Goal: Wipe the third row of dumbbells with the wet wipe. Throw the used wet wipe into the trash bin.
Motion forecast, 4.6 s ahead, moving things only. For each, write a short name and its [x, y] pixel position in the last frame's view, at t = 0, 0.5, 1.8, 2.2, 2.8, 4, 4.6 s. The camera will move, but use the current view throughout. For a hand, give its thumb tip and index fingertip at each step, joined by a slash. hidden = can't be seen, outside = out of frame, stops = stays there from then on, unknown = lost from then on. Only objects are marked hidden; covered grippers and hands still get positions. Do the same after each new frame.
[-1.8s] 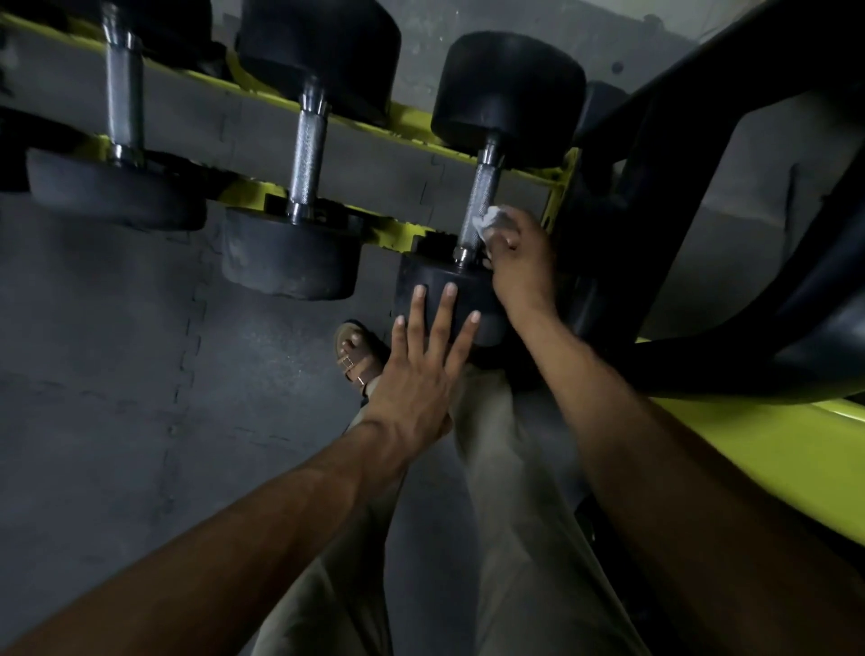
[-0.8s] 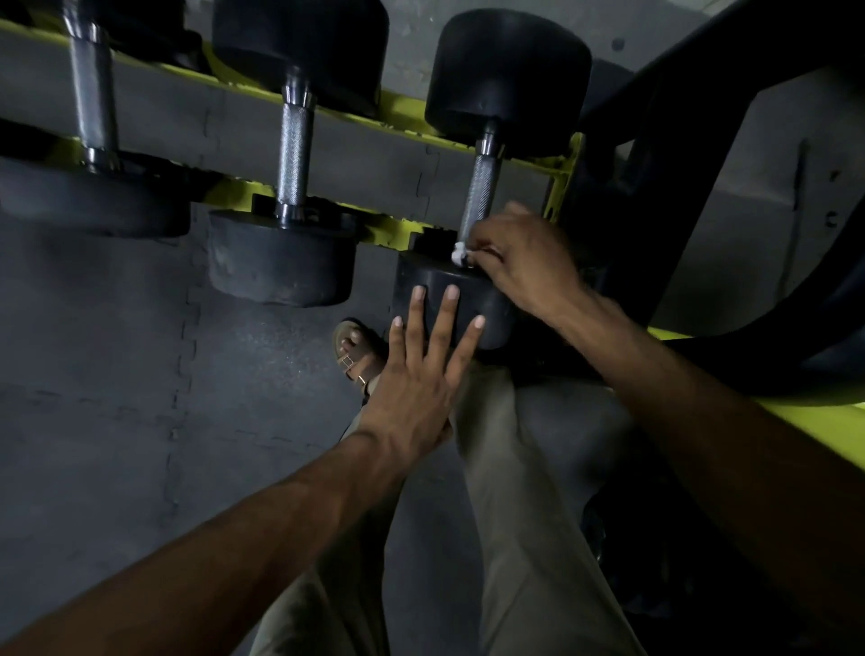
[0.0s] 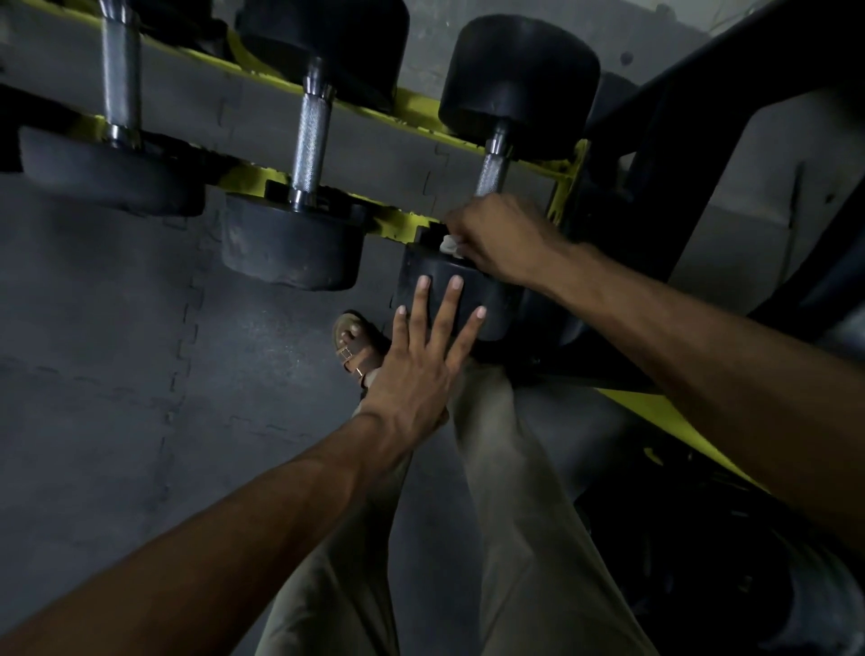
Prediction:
white wet wipe: [450, 246] [470, 167] [458, 203] [477, 198] [505, 191] [290, 201] hidden
right hand: [460, 243]/[466, 240] [496, 180]/[500, 171] [481, 192]/[486, 189] unknown

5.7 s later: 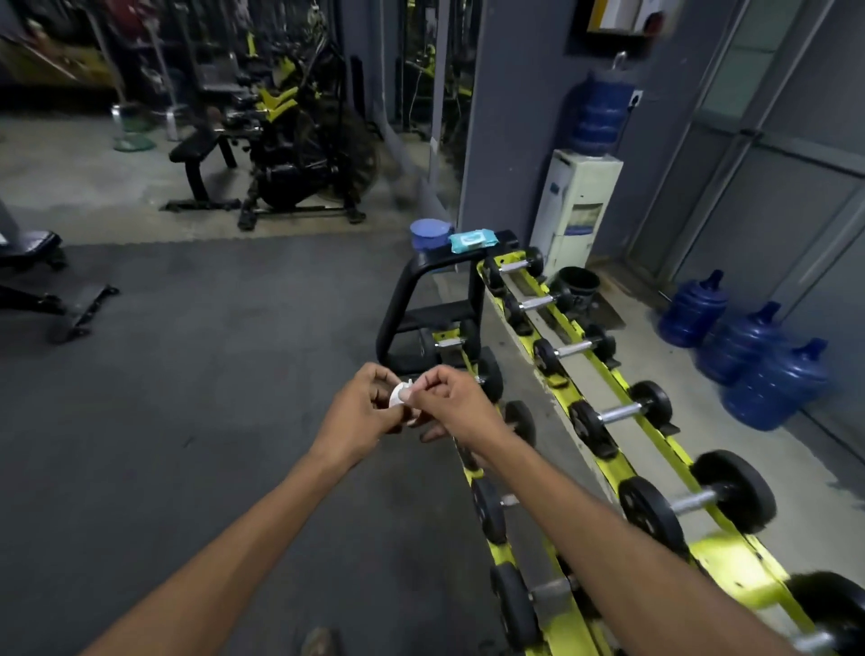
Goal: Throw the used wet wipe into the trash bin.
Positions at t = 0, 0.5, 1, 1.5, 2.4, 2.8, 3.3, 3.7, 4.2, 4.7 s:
white wet wipe: [401, 396] [360, 257] [368, 189] [363, 162] [397, 143] [404, 143] [409, 152] [411, 151] [416, 153] [415, 157]
left hand: [414, 409]/[399, 390] [345, 252]/[339, 246] [345, 185]/[341, 185] [345, 158]/[344, 159] [384, 139]/[384, 141] [393, 138]/[394, 140] [400, 147]/[402, 150] [404, 149]/[407, 152] [409, 152]/[411, 156] [409, 156]/[411, 159]
right hand: [404, 393]/[417, 394] [365, 255]/[369, 251] [372, 187]/[373, 185] [368, 160]/[368, 159] [400, 142]/[401, 142] [407, 141]/[408, 143] [411, 152]/[411, 153] [413, 150]/[413, 151] [418, 152]/[418, 154] [418, 156]/[418, 157]

